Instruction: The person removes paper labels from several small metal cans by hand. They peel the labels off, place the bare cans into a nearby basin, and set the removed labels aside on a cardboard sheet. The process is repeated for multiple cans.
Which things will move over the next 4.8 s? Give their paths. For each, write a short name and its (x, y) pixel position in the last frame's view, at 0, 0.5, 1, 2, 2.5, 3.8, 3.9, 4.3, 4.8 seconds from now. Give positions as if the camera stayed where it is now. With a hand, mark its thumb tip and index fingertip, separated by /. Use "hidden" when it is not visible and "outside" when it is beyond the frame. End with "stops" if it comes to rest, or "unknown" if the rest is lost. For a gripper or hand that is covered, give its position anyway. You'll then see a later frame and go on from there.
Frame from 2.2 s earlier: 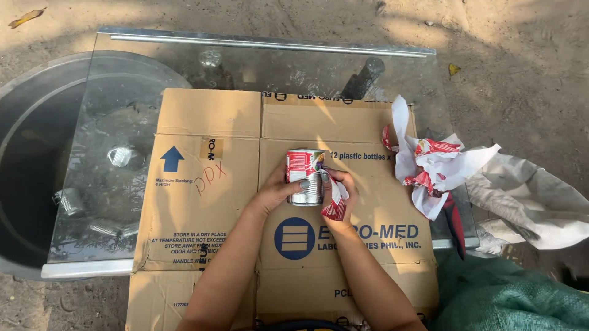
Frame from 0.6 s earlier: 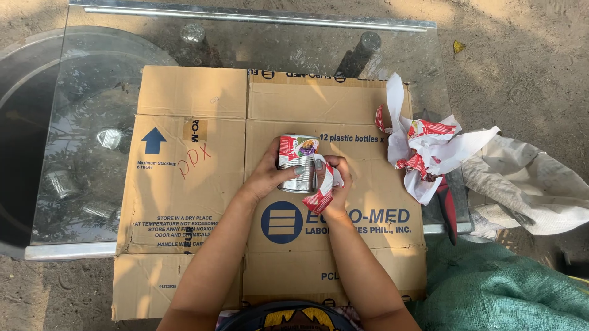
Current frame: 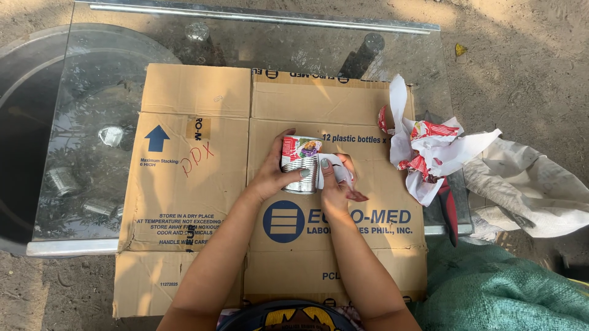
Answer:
red and white paper label: (339, 175) (340, 174) (343, 169) (324, 164) (318, 177) (320, 189) (315, 187) (323, 184) (310, 186)
left hand: (309, 177)/(294, 132) (308, 175)/(294, 131) (306, 174)/(299, 144) (307, 178)/(296, 140) (304, 178)/(292, 141) (301, 167)/(290, 139) (305, 173)/(292, 144) (293, 161)/(294, 139) (298, 174)/(293, 141)
right hand: (326, 156)/(328, 159) (324, 158)/(328, 162) (327, 157)/(331, 161) (327, 168)/(316, 172) (323, 168)/(314, 168) (306, 167)/(319, 146) (298, 172)/(314, 152) (314, 163)/(317, 144) (302, 169)/(319, 148)

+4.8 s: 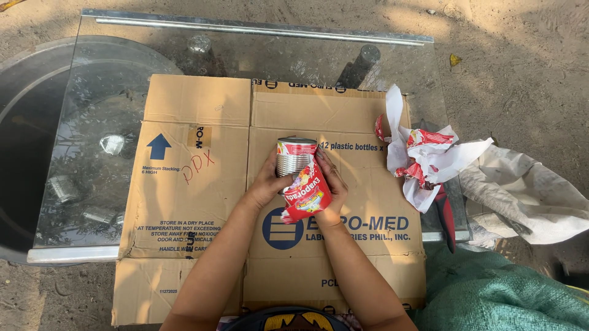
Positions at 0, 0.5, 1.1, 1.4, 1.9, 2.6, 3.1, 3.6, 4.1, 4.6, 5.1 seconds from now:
ribbed silver tin can: (296, 165) (294, 165) (300, 169) (296, 167) (294, 170) (299, 163) (297, 164) (301, 164) (286, 156) (273, 153) (273, 157)
red and white paper label: (308, 192) (347, 181) (334, 187) (322, 192) (328, 189) (303, 191) (313, 196) (326, 197) (335, 178) (347, 184) (423, 200)
left hand: (296, 181)/(292, 149) (295, 172)/(292, 147) (302, 183)/(295, 149) (295, 177)/(292, 150) (300, 181)/(292, 152) (289, 170)/(295, 155) (300, 179)/(294, 152) (291, 171)/(292, 142) (271, 159)/(283, 145) (249, 149)/(285, 145) (253, 153)/(283, 147)
right hand: (300, 175)/(316, 155) (344, 165)/(339, 162) (329, 173)/(325, 164) (336, 175)/(320, 160) (314, 175)/(318, 160) (305, 177)/(325, 146) (338, 164)/(328, 153) (333, 155)/(322, 150) (333, 162)/(365, 144) (364, 176)/(370, 155) (455, 181)/(474, 174)

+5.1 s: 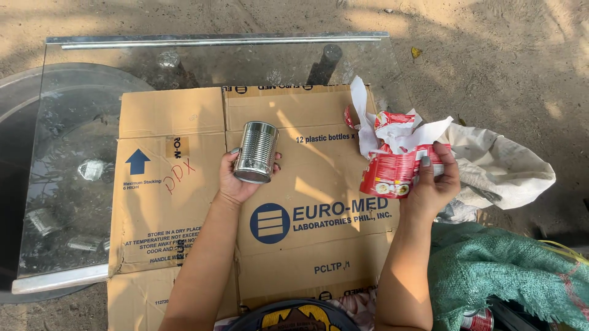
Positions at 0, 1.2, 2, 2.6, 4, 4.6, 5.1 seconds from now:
ribbed silver tin can: (256, 152) (276, 152) (280, 153) (289, 164) (201, 207) (121, 203) (59, 226)
red and white paper label: (396, 172) (409, 148) (408, 137) stops
left hand: (235, 149)/(264, 141) (254, 147)/(276, 144) (254, 159)/(279, 149) (260, 178)/(272, 162) (116, 263)/(112, 238) (22, 275)/(35, 253) outside
right hand: (425, 154)/(440, 145) (396, 130)/(398, 131) (426, 158)/(440, 120) (325, 179)/(324, 162) (166, 221)/(158, 208) (57, 223)/(58, 218) (56, 221)/(45, 209)

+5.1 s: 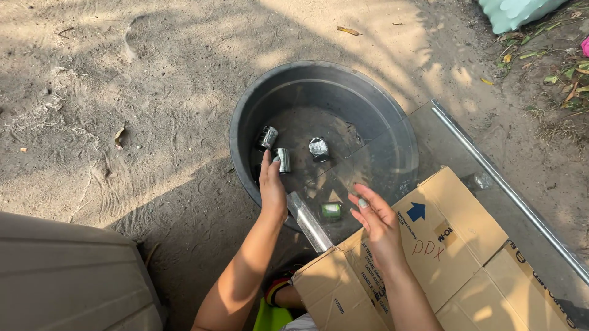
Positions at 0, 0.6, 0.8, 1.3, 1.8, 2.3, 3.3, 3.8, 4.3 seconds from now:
left hand: (277, 161)/(265, 148) (404, 273)/(408, 254) (434, 308)/(438, 296) outside outside outside outside outside outside
right hand: (362, 204)/(356, 185) (448, 317)/(441, 293) outside/(464, 322) outside outside outside outside outside unknown

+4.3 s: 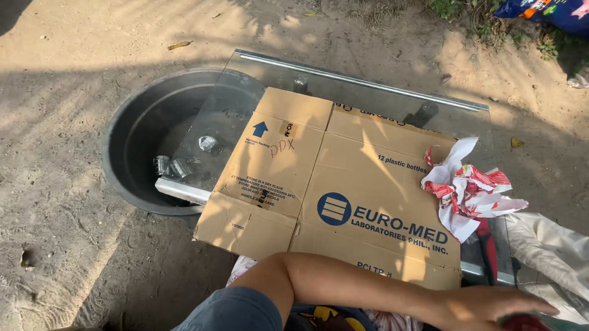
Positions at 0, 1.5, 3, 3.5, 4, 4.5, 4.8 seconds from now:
tin can with red label: (523, 323) (347, 143) (340, 130) stops
left hand: outside/(547, 314) (339, 135)/(349, 140) (329, 126)/(340, 130) stops

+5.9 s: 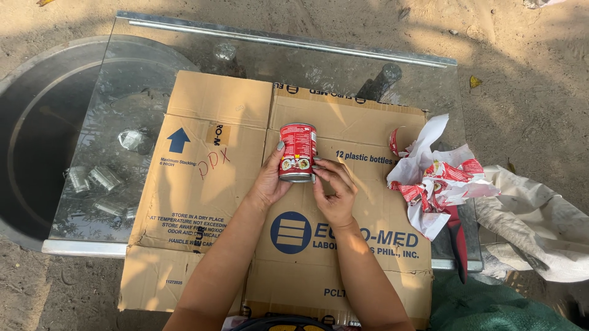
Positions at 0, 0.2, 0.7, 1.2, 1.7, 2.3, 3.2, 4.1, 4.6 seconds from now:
left hand: (283, 144)/(292, 138) (284, 144)/(293, 137) (289, 145)/(296, 138) (290, 148)/(297, 138) (297, 153)/(298, 138) (298, 159)/(303, 142) (294, 154)/(297, 138) (294, 160)/(296, 140) (295, 160)/(297, 141)
right hand: (316, 172)/(313, 168) (318, 171)/(315, 168) (322, 174)/(321, 174) (320, 178)/(321, 180) (317, 176)/(316, 179) (323, 178)/(323, 175) (324, 172)/(319, 180) stops

